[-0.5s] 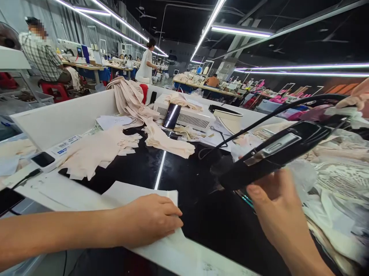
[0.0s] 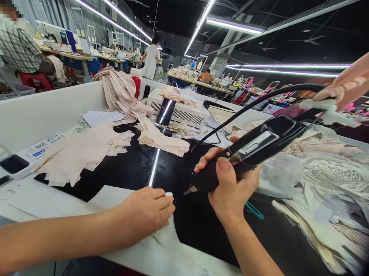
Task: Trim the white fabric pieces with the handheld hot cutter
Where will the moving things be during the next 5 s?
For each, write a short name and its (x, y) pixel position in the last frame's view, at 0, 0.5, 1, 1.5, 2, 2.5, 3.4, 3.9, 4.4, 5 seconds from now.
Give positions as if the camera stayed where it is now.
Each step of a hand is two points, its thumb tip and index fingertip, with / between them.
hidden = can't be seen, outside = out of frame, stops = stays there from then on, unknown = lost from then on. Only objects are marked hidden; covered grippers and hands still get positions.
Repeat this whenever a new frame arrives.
white fabric piece: (124, 199) (119, 200) (119, 199) (118, 199) (116, 198) (120, 186) stops
black handheld hot cutter: (249, 152) (232, 151) (229, 151) (228, 150) (229, 150) (274, 171) (276, 174) (284, 180) (279, 182) (278, 182)
left hand: (170, 219)/(169, 210) (169, 217)/(169, 207) (172, 217)/(169, 209) (169, 219)/(168, 209) (166, 211)/(166, 203) (161, 200)/(167, 202) (171, 224)/(175, 209) (169, 225)/(174, 210) (168, 224)/(174, 210) (163, 206)/(169, 210)
right hand: (215, 151)/(227, 146) (205, 151)/(213, 141) (201, 150)/(212, 139) (200, 151)/(208, 145) (200, 150)/(210, 146) (229, 168)/(234, 159) (225, 171)/(234, 164) (228, 175)/(234, 169) (225, 178)/(234, 173) (223, 178)/(233, 172)

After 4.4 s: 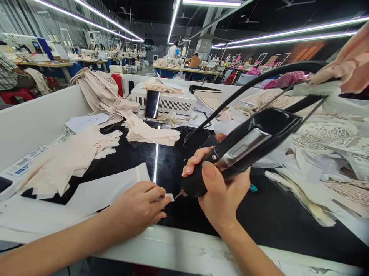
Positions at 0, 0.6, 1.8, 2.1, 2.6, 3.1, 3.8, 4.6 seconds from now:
black handheld hot cutter: (242, 150) (241, 151) (241, 150) (240, 151) (240, 150) (228, 136) (229, 136) (221, 143)
left hand: (167, 213)/(171, 199) (159, 198)/(166, 200) (158, 197)/(153, 197) (155, 189)/(155, 194) (153, 189)/(157, 192) (160, 199)/(161, 192) stops
right hand: (200, 158)/(213, 152) (199, 159)/(212, 151) (199, 159)/(214, 141) (199, 159)/(214, 140) (198, 158)/(216, 140) (191, 142)/(204, 132) (190, 142)/(203, 135) (185, 151)/(201, 135)

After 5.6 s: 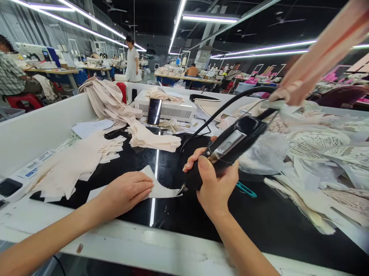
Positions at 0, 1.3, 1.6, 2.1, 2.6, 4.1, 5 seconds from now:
white fabric piece: (148, 182) (141, 211) (140, 212) (140, 212) (139, 213) (137, 224) (138, 207)
black handheld hot cutter: (225, 150) (207, 145) (205, 145) (204, 145) (203, 145) (213, 147) (214, 149)
left hand: (150, 189)/(154, 189) (154, 200)/(163, 183) (153, 199)/(164, 181) (150, 200)/(162, 185) (152, 201)/(162, 185) (152, 199)/(151, 202) (143, 181)/(156, 181)
right hand: (194, 152)/(209, 150) (183, 147)/(193, 144) (182, 148)/(192, 145) (181, 147)/(190, 146) (179, 146)/(188, 145) (181, 154)/(198, 147) (178, 153)/(193, 144)

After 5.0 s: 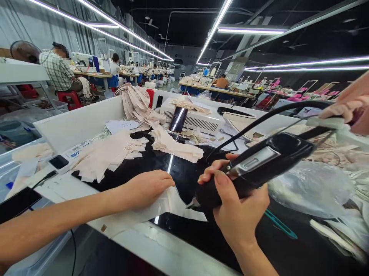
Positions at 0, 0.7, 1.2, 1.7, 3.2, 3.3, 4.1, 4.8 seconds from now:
black handheld hot cutter: (254, 169) (270, 179) (226, 146) (221, 145) (235, 157) (242, 159) (248, 168) (228, 162)
left hand: (160, 185)/(174, 189) (164, 188)/(172, 192) (162, 190)/(172, 192) (160, 190)/(172, 191) (161, 188)/(169, 191) (162, 188)/(170, 191) (165, 199)/(173, 206) (164, 201)/(174, 209)
right hand: (211, 165)/(226, 159) (219, 174)/(234, 166) (195, 143)/(208, 142) (193, 144)/(203, 145) (205, 152)/(215, 151) (211, 155)/(222, 155) (216, 162)/(225, 163) (201, 159)/(210, 158)

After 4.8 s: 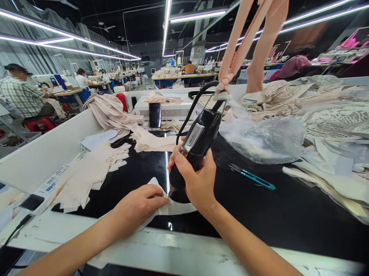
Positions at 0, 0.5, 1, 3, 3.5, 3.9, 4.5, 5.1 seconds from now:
white fabric piece: (155, 209) (158, 208) (141, 199) (149, 203) (157, 138) (159, 143) (156, 142) (156, 142)
black handheld hot cutter: (197, 144) (223, 159) (224, 159) (240, 128) stops
white fabric piece: hidden hidden hidden hidden hidden hidden (97, 168) (89, 168)
left hand: (158, 201)/(170, 205) (158, 199)/(165, 204) (167, 209)/(177, 216) (161, 166)/(161, 170) (152, 126)/(149, 124) unknown
right hand: (171, 150)/(181, 146) (184, 166)/(199, 159) (186, 165)/(199, 159) (171, 199)/(165, 186) (169, 133)/(169, 133) (169, 138)/(171, 134) (159, 149)/(155, 149) (149, 166)/(146, 167)

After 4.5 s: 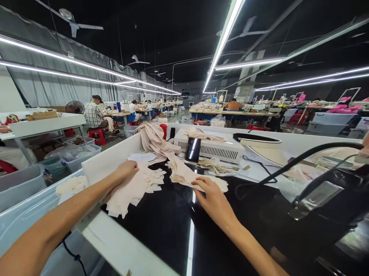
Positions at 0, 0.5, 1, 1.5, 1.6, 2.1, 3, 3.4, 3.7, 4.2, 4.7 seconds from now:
black handheld hot cutter: (320, 205) (320, 205) (320, 205) (320, 205) (320, 205) (320, 205) (320, 205) (320, 205) (320, 205) (305, 200) (291, 208)
white fabric piece: (130, 184) (128, 182) (166, 220) (170, 239) (170, 237) (170, 238) (180, 226) (180, 228) (182, 236) (180, 226) (180, 227)
left hand: (142, 169)/(140, 165) (143, 163)/(141, 165) (173, 205)/(169, 203) (194, 216)/(177, 219) (193, 212)/(175, 217) (191, 214)/(172, 219) (193, 269)/(186, 247) (189, 266)/(189, 252) (185, 267)/(185, 262) outside outside
right hand: (195, 187)/(189, 185) (184, 203)/(179, 202) (183, 210)/(170, 219) unknown

